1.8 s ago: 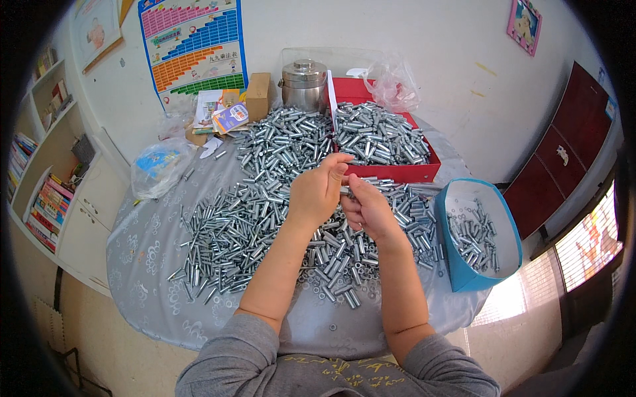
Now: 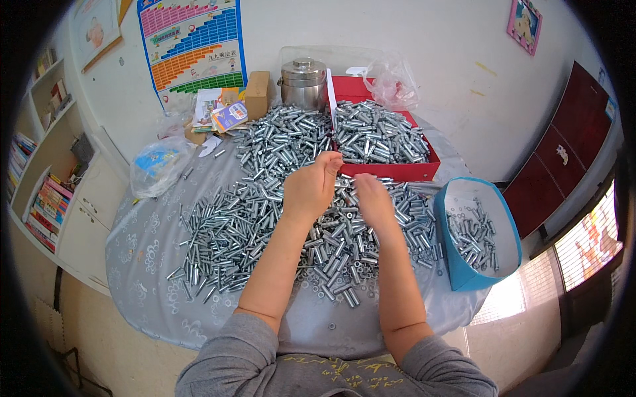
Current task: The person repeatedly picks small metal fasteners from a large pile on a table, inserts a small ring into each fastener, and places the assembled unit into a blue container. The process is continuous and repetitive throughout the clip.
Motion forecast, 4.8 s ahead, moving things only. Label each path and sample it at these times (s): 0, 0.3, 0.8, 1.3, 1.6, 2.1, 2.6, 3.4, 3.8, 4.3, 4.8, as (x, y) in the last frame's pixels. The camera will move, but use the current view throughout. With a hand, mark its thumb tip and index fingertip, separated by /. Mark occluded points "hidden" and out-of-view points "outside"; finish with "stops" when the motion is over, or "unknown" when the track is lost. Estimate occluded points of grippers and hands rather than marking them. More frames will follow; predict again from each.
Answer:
silver sleeve anchor bolt: hidden hidden hidden hidden hidden (462, 208) (370, 178) (351, 172) (351, 170) stops
left hand: (339, 160)/(337, 159) (342, 162)/(338, 158) (325, 170)/(299, 174) (343, 172)/(326, 177) (342, 172)/(327, 179) (346, 173)/(332, 181) (333, 157)/(337, 161) (340, 159)/(344, 155) (347, 165)/(339, 151) (352, 166)/(342, 157) (352, 167)/(345, 159)
right hand: (355, 179)/(354, 187) (337, 189)/(336, 188) (396, 195)/(401, 181) (453, 223)/(457, 218) (449, 220)/(454, 218) (459, 196)/(462, 202) (370, 169)/(367, 168) (344, 174)/(340, 169) (351, 174)/(347, 175) (355, 174)/(347, 176) (357, 175)/(348, 174)

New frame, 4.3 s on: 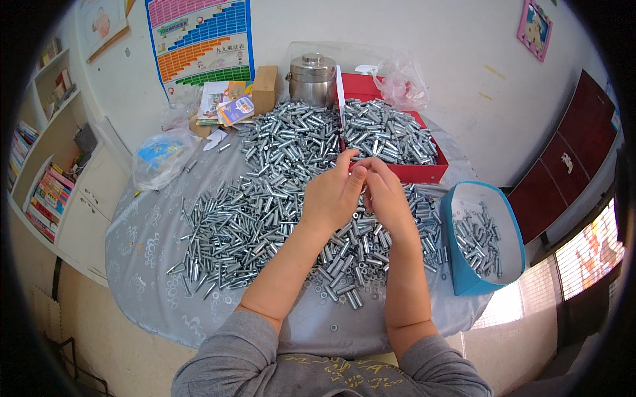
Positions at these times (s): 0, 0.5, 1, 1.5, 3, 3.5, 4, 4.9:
silver sleeve anchor bolt: hidden hidden hidden hidden hidden (473, 198) (339, 163) hidden
left hand: (363, 165)/(352, 155) (363, 165)/(354, 157) (363, 165)/(352, 158) (358, 164)/(349, 157) (348, 167)/(323, 161) (363, 170)/(346, 163) (321, 174)/(348, 145) (360, 187)/(354, 191)
right hand: (364, 172)/(356, 175) (366, 174)/(357, 173) (373, 173)/(367, 171) (353, 174)/(351, 176) (472, 215)/(478, 208) (464, 198)/(467, 198) (352, 162)/(341, 167) (360, 184)/(363, 182)

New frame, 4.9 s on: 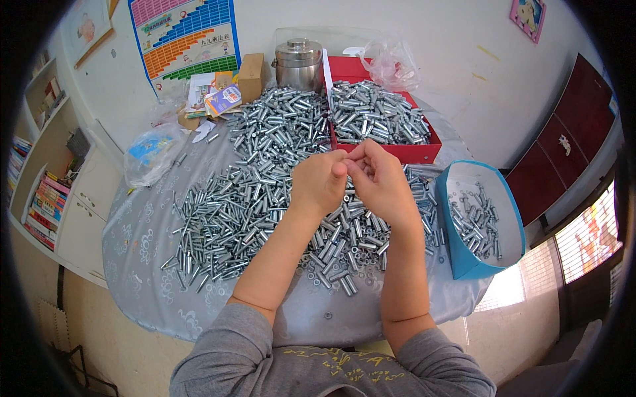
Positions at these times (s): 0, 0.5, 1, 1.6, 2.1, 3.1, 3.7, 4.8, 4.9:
left hand: (345, 167)/(341, 173) (374, 184)/(343, 168) (378, 186)/(339, 162) (350, 158)/(342, 174) (358, 161)/(345, 176) (350, 154)/(338, 172) (347, 152)/(334, 167) (343, 149)/(338, 158) (343, 149)/(338, 159)
right hand: (346, 164)/(350, 162) (353, 159)/(357, 162) (353, 156)/(362, 171) (365, 157)/(368, 159) (358, 161)/(352, 163) (353, 162)/(346, 162) (339, 163)/(339, 164) (350, 164)/(348, 155) (340, 169)/(337, 166)

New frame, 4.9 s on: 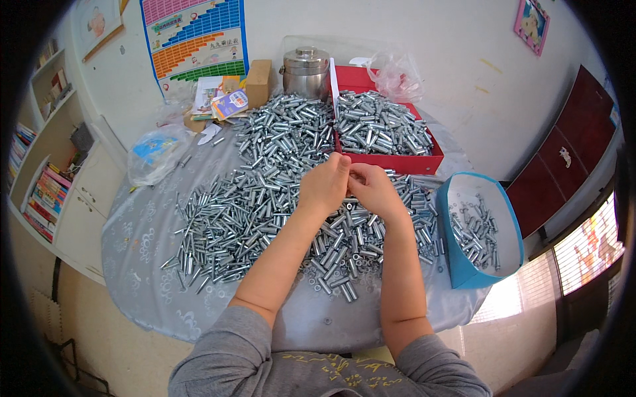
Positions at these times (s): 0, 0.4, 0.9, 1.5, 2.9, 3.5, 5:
silver sleeve anchor bolt: hidden hidden hidden (397, 160) (347, 173) hidden (346, 173)
left hand: (347, 158)/(342, 167) (334, 154)/(312, 166) (338, 152)/(327, 165) (349, 155)/(341, 136) (350, 163)/(337, 132) (354, 166)/(340, 135) (341, 155)/(335, 135)
right hand: (343, 178)/(341, 175) (374, 177)/(378, 167) (467, 208)/(475, 209) (398, 162)/(395, 162) (354, 158)/(342, 164) stops

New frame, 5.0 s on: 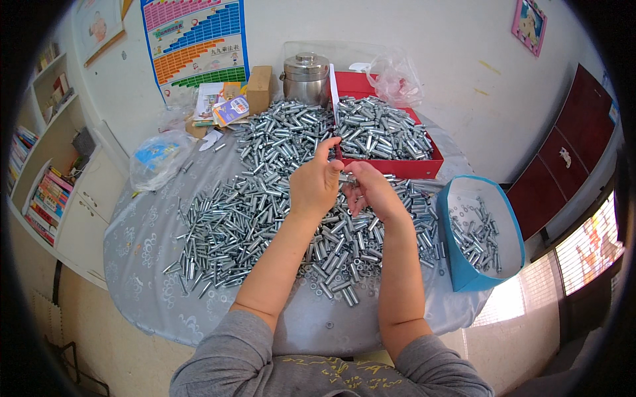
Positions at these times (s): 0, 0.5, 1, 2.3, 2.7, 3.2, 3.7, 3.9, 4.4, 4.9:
silver sleeve anchor bolt: (347, 179) hidden hidden (327, 154) hidden hidden hidden hidden hidden hidden
silver sleeve anchor bolt: hidden hidden hidden hidden hidden hidden hidden (452, 213) (458, 202) (340, 173)
left hand: (342, 160)/(336, 140) (341, 160)/(334, 140) (341, 159)/(331, 140) (337, 153)/(324, 149) (308, 143)/(306, 147) (325, 147)/(328, 155) (330, 150)/(334, 157) (330, 150)/(334, 158) (339, 152)/(342, 157) (324, 168)/(340, 171)
right hand: (353, 165)/(346, 167) (344, 169)/(336, 175) (339, 180)/(334, 182) (359, 187)/(358, 184) (428, 179)/(434, 170) (449, 222)/(450, 212) (447, 217)/(443, 204) (446, 221)/(446, 214) (458, 193)/(457, 176) (348, 161)/(363, 144)

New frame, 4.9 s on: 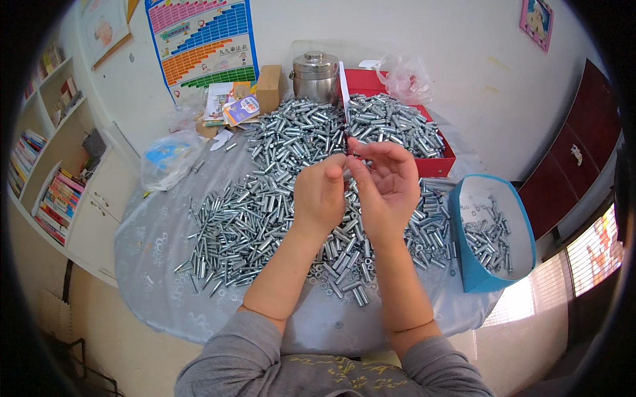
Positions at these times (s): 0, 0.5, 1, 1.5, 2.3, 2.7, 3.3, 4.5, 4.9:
left hand: (332, 168)/(350, 170) (355, 166)/(340, 179) (358, 161)/(344, 170) (349, 155)/(341, 166) (348, 154)/(339, 166) (343, 152)/(339, 165) (342, 150)/(333, 163) (333, 149)/(315, 165) (352, 157)/(332, 171)
right hand: (357, 161)/(372, 144) (366, 166)/(359, 170) (367, 166)/(359, 165) (364, 170)/(359, 158) (366, 164)/(363, 147) (362, 166)/(350, 160) (363, 154)/(350, 177) (392, 169)/(396, 168) (470, 195)/(478, 197)

